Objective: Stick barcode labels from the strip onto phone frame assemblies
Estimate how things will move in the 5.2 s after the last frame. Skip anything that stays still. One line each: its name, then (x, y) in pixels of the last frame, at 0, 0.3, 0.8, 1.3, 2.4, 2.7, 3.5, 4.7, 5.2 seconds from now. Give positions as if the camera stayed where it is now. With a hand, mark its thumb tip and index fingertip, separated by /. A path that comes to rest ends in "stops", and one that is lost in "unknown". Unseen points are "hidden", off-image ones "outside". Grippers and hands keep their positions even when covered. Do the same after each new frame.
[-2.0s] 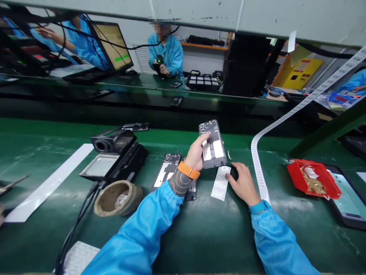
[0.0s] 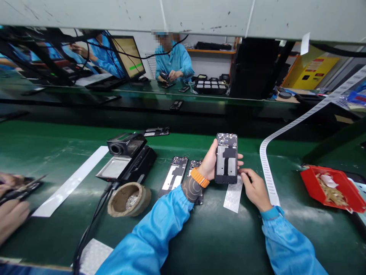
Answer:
black phone frame assembly: (226, 158) (229, 161) (231, 161) (232, 163) (233, 162) (243, 180) (243, 169) hidden (201, 102)
left hand: (216, 140)/(240, 151) (219, 142)/(241, 153) (220, 144)/(241, 154) (221, 145)/(243, 155) (213, 136)/(230, 142) (237, 170)/(237, 172) (237, 169)/(233, 170) unknown
right hand: (242, 173)/(238, 173) (241, 176)/(238, 179) (239, 178)/(239, 183) (239, 179)/(242, 188) (250, 171)/(247, 168) (263, 165)/(261, 163) (266, 163)/(261, 167) (243, 166)/(241, 172) (279, 159)/(271, 163)

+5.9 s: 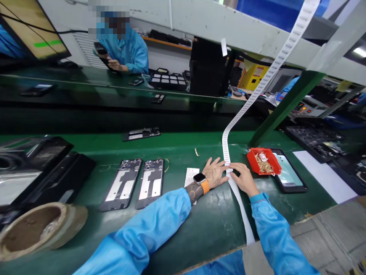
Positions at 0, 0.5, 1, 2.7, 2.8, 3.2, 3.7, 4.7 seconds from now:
black phone frame assembly: (142, 134) (142, 134) hidden (195, 153) (199, 158) (203, 163) (198, 167) (197, 171)
right hand: (232, 172)/(228, 167) (231, 175)/(229, 174) (234, 170)/(233, 168) (199, 163)/(203, 154) (200, 162)/(204, 154) (206, 159)/(210, 161) (207, 158)/(209, 162) (207, 163)/(207, 167)

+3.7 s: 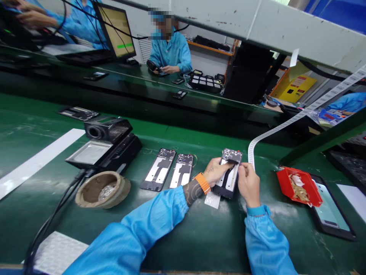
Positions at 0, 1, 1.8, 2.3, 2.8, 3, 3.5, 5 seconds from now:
black phone frame assembly: (228, 173) (227, 176) (228, 179) (228, 175) (230, 176) (232, 174) (238, 192) hidden
left hand: (236, 163)/(233, 165) (228, 151)/(238, 169) (225, 150)/(239, 169) unknown
right hand: (239, 166)/(238, 170) (236, 171)/(235, 175) (231, 173)/(227, 171) (244, 178)/(242, 183) unknown

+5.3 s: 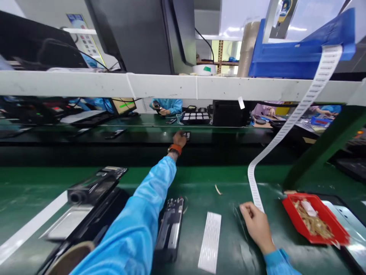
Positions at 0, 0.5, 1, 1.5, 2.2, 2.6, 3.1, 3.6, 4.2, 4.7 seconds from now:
black phone frame assembly: (170, 228) (170, 228) (170, 228) (170, 228) (188, 210) (216, 205) (211, 206) (181, 196) (199, 227) (203, 226)
small white sticker sheet: (210, 241) (210, 241) (210, 241) (210, 241) (210, 241) (210, 241) (210, 241) (222, 235) (225, 234) (228, 231)
long white barcode label strip: (251, 168) (251, 168) (256, 173) (243, 175) stops
small barcode label: hidden hidden (262, 218) (266, 222) (216, 237) (222, 230) hidden hidden hidden hidden
right hand: (240, 205)/(240, 212) (283, 233)/(277, 222) (266, 223)/(260, 218) (270, 226)/(269, 223) (217, 233)/(219, 236) (222, 226)/(224, 233) (216, 229)/(223, 237) (216, 224)/(217, 212) (228, 216)/(232, 218) (231, 216)/(231, 215)

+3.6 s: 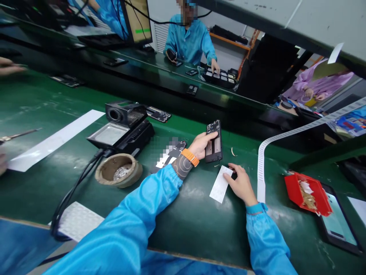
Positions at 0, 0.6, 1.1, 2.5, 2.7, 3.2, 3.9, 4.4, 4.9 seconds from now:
black phone frame assembly: (213, 141) (228, 168) (230, 168) (230, 168) (231, 170) (235, 172) (230, 167) (232, 168) (233, 168)
small white sticker sheet: (221, 183) (233, 180) (236, 180) hidden hidden hidden hidden hidden hidden
left hand: (218, 132)/(217, 134) (236, 167)/(237, 173) (236, 163)/(238, 171) (235, 151)/(241, 171) (231, 150)/(246, 173) (232, 150)/(252, 173) (228, 150)/(241, 167) (226, 151)/(244, 169) (227, 150)/(244, 168)
right hand: (227, 173)/(228, 166) (243, 170)/(244, 173) (246, 171)/(244, 170) (246, 173)/(244, 175) (248, 173)/(247, 174) (250, 169)/(247, 174) (236, 178)/(235, 186) (232, 180)/(233, 188) (232, 179)/(233, 188)

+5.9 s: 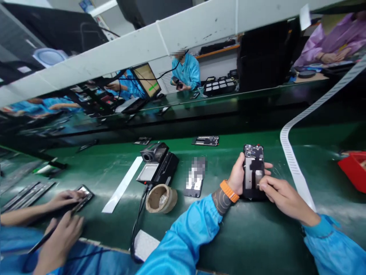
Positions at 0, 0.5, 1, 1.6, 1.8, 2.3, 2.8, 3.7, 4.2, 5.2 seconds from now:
black phone frame assembly: (253, 173) (256, 173) (255, 171) (257, 172) (256, 172) (257, 172) (254, 170) (255, 171) (254, 170) (239, 157)
thin tan adhesive backing strip: hidden hidden hidden (267, 178) (266, 181) (268, 176) (270, 171) (279, 161) hidden hidden
left hand: (240, 154)/(272, 166) (243, 155)/(275, 167) (243, 152)/(274, 163) (244, 154)/(273, 161) (244, 154)/(274, 163) (246, 154)/(275, 165) (244, 152)/(272, 162) (243, 152)/(258, 155) (243, 153)/(259, 155) (226, 140)/(245, 142)
right hand: (260, 184)/(265, 195) (260, 184)/(265, 194) (264, 182)/(265, 190) (268, 176)/(268, 184) (265, 177)/(268, 187) (263, 182)/(266, 191) (272, 172)/(276, 182) (281, 166)/(279, 161) unknown

